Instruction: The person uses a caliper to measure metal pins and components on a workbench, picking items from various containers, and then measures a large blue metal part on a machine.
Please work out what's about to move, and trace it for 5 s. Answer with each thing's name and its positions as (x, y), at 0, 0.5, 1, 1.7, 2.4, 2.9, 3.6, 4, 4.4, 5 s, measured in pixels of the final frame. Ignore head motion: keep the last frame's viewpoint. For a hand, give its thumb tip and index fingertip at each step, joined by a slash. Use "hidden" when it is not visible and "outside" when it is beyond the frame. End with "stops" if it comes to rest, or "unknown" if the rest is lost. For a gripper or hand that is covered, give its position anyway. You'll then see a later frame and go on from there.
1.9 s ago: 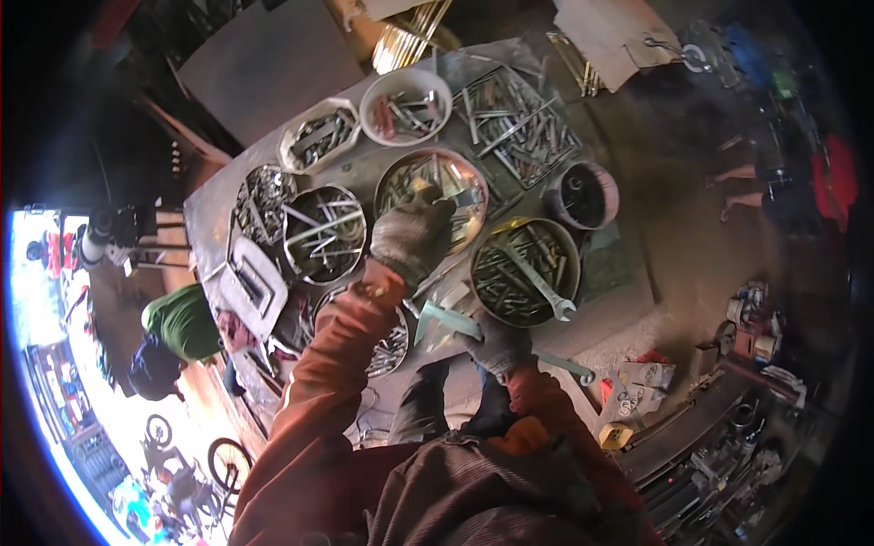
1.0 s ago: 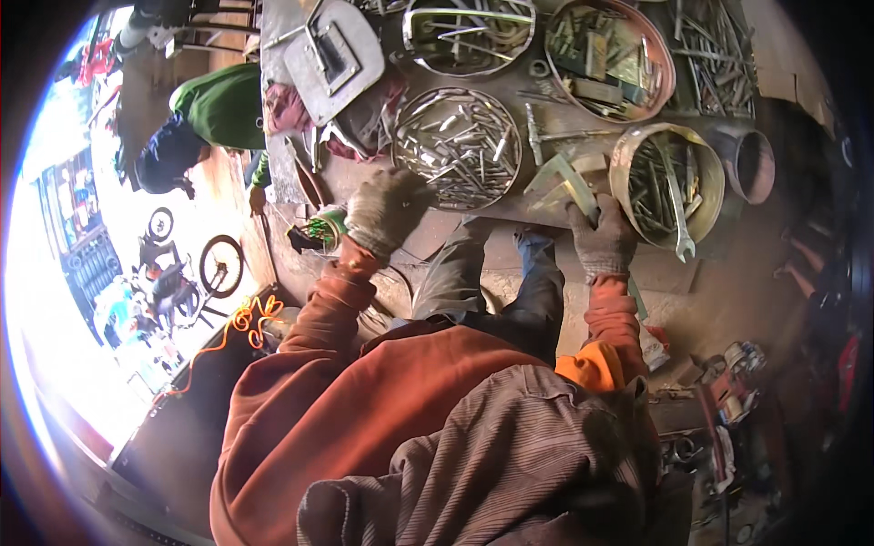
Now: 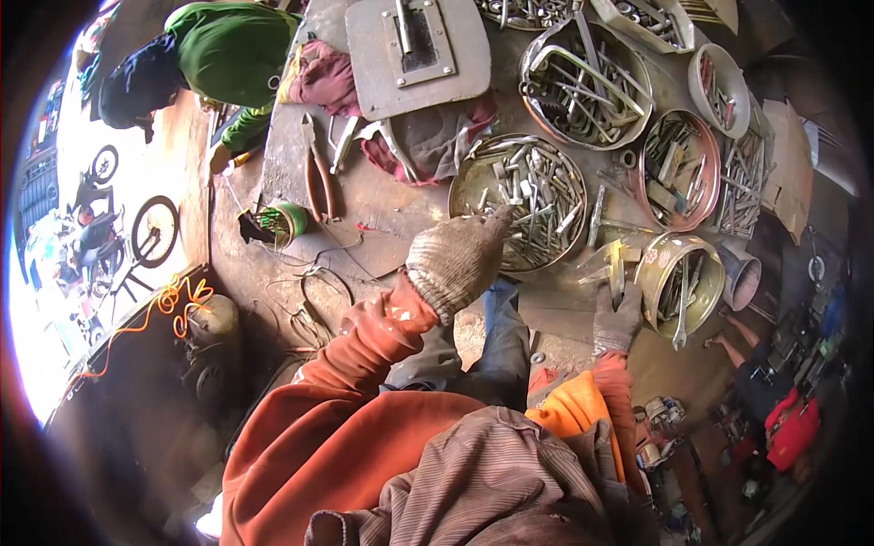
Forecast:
steel vernier caliper: (616, 269) (611, 273) (608, 270) (681, 340) (656, 393) (648, 394) (642, 392) (642, 397) (526, 403) (530, 402)
small bunch of metal pins: (489, 216) (522, 141) (481, 144) (612, 322) (612, 346) (601, 350) (586, 331) (574, 353) (637, 400) (683, 438)
left hand: (493, 244)/(503, 209) (512, 161)/(506, 146) (486, 174)/(483, 165) (607, 366)/(613, 343) (606, 383)/(594, 357) (596, 386)/(592, 356) (575, 369)/(576, 343) (570, 375)/(559, 363) (620, 416)/(624, 403) (674, 444)/(675, 436)
right hand: (600, 287)/(616, 289) (596, 292)/(612, 294) (594, 287)/(611, 292) (656, 388)/(689, 368) (640, 425)/(677, 408) (631, 423)/(670, 408) (627, 422)/(663, 407) (620, 420)/(638, 408) (521, 406)/(513, 407) (528, 404)/(515, 402)

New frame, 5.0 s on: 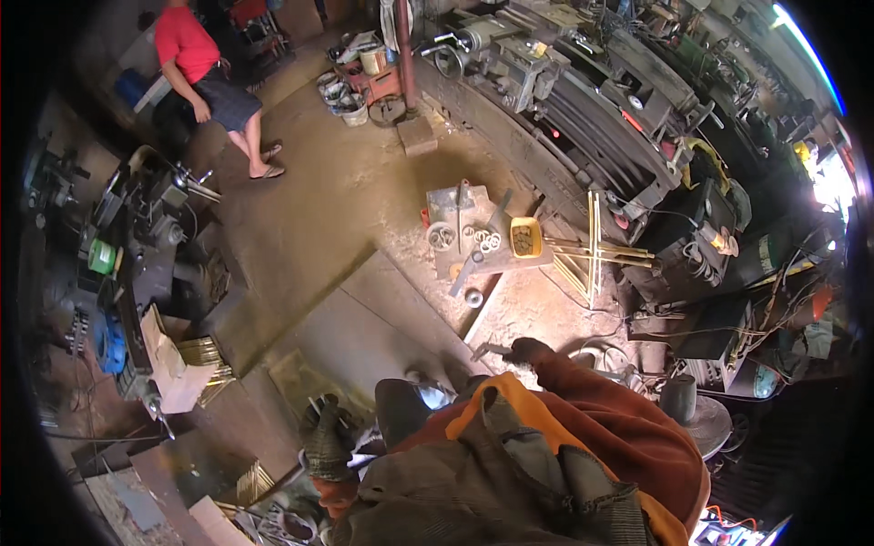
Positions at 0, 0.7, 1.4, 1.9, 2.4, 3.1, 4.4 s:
steel vernier caliper: (497, 351) (393, 247) (250, 207) (174, 268) (190, 245) (242, 133) (290, 50)
small bunch of metal pins: (318, 405) (192, 310) (139, 337) (95, 356) (106, 296) (169, 139) (226, 34)
left hand: (332, 407)/(330, 402) (198, 307)/(203, 307) (141, 327)/(145, 332) (94, 349)/(95, 355) (108, 296)/(112, 293) (174, 135)/(176, 139) (229, 32)/(230, 36)
right hand: (499, 361)/(512, 355) (402, 257)/(417, 255) (256, 204)/(266, 204) (177, 264)/(181, 260) (193, 247)/(197, 244) (240, 135)/(252, 136) (290, 51)/(296, 51)

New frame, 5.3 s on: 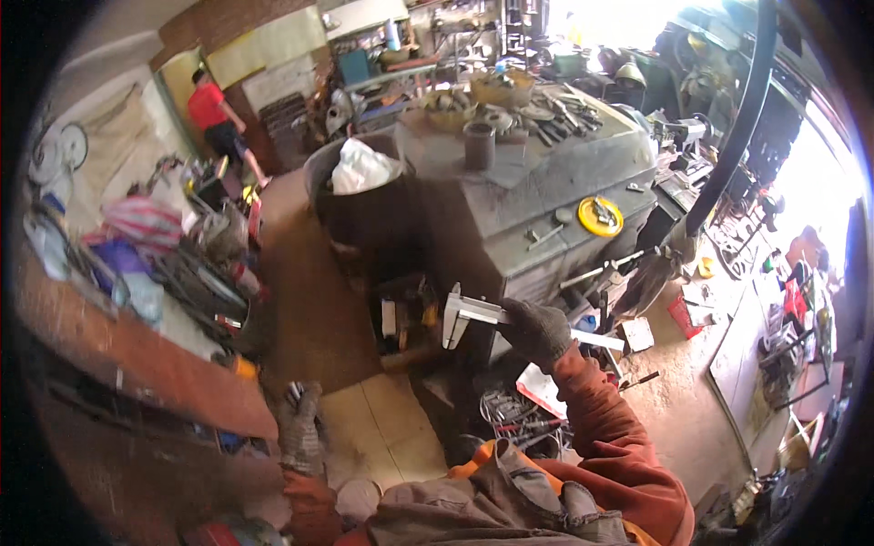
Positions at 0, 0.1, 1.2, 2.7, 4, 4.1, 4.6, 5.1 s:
steel vernier caliper: (478, 311) (473, 287) (470, 243) outside outside outside outside outside
small bunch of metal pins: (295, 392) (291, 350) hidden hidden hidden hidden hidden hidden
left hand: (319, 389)/(317, 394) (315, 347)/(313, 352) (405, 319)/(400, 321) (611, 434)/(604, 428) (625, 504)/(622, 498) (627, 509)/(624, 504) (672, 451)/(668, 449) (648, 474)/(643, 470)
right hand: (506, 328)/(508, 307) (499, 307)/(501, 283) (500, 261)/(500, 238) outside outside outside outside outside

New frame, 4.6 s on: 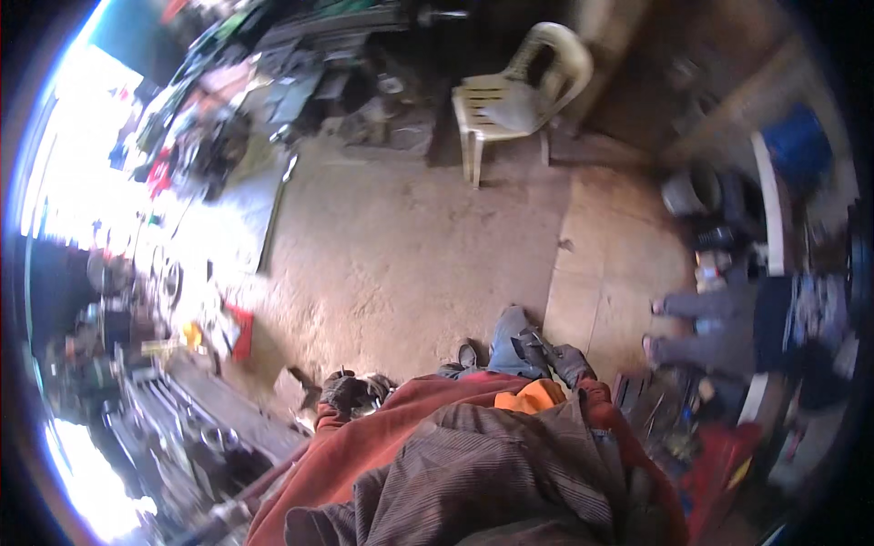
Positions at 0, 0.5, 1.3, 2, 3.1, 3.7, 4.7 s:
steel vernier caliper: (542, 347) (491, 223) (280, 228) (191, 194) (191, 98) (195, 93) hidden
small bunch of metal pins: hidden hidden (240, 328) hidden (164, 219) (156, 181) (144, 151)
left hand: (351, 377)/(353, 376) (391, 407)/(391, 407) (248, 326)/(251, 327) (211, 289)/(217, 295) (166, 213)/(169, 218) (158, 176)/(159, 179) (142, 156)/(142, 157)
right hand: (541, 354)/(549, 360) (497, 230)/(509, 231) (286, 229)/(296, 227) (193, 193)/(200, 191) (191, 102)/(195, 103) (194, 96)/(200, 95) (200, 88)/(206, 85)

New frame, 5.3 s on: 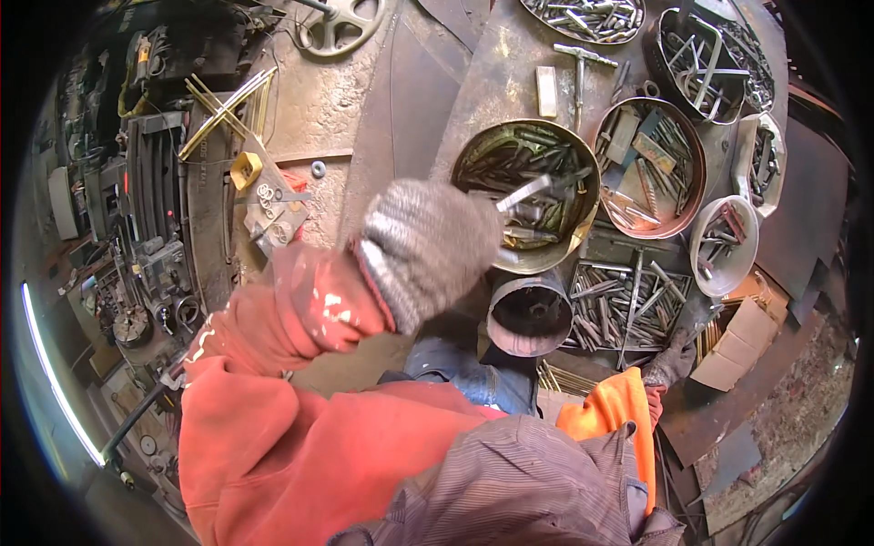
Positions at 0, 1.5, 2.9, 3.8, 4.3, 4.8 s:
steel vernier caliper: (687, 325) (692, 321) (685, 318) (687, 318) (694, 308) (697, 334)
small bunch of metal pins: (505, 255) (472, 247) (494, 306) (454, 285) (470, 171) (420, 331)
silver open-end wrench: (519, 195) (489, 188) (518, 262) (483, 235) (490, 218) (490, 218)
left hand: (458, 233)/(459, 223) (430, 235)/(442, 210) (461, 283)/(458, 277) (421, 271)/(429, 253) (482, 206)/(486, 177) (430, 367)/(458, 326)
right hand: (683, 328)/(682, 333) (683, 330)/(683, 334) (681, 331)/(682, 333) (681, 331)/(683, 335) (682, 325)/(684, 328) (680, 358)/(689, 345)

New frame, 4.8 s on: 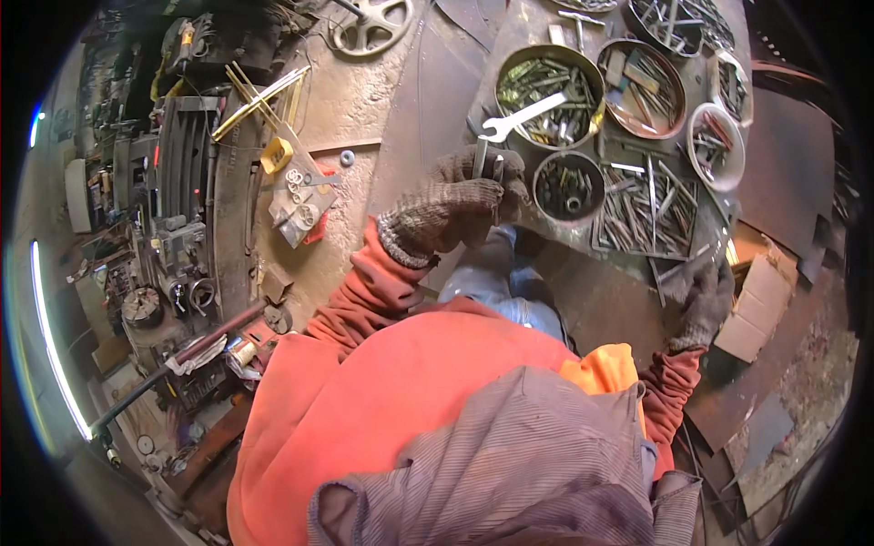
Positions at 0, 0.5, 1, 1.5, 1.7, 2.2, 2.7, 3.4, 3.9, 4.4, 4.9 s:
steel vernier caliper: (716, 239) (648, 196) (598, 248) (598, 256) (598, 256) (609, 252) (579, 243) (567, 241) (563, 238) (571, 248) (628, 194)
small bunch of metal pins: (486, 161) (508, 220) (522, 234) (524, 239) (522, 237) (519, 249) (521, 260) (509, 257) (507, 256) (509, 258) (515, 243)
left hand: (497, 187)/(515, 166) (520, 252)/(539, 231) (536, 275)/(553, 245) (538, 274)/(555, 243) (539, 276)/(553, 240) (530, 283)/(546, 248) (534, 286)/(546, 257) (527, 289)/(541, 258) (522, 286)/(537, 258) (529, 289)/(542, 260) (521, 271)/(532, 249)
right hand: (706, 262)/(712, 256) (642, 262)/(666, 225) (614, 297)/(632, 252) (612, 301)/(634, 263) (610, 303)/(633, 270) (612, 300)/(637, 263) (594, 289)/(620, 255) (585, 281)/(613, 257) (580, 280)/(608, 254) (586, 289)/(615, 243) (619, 229)/(640, 204)

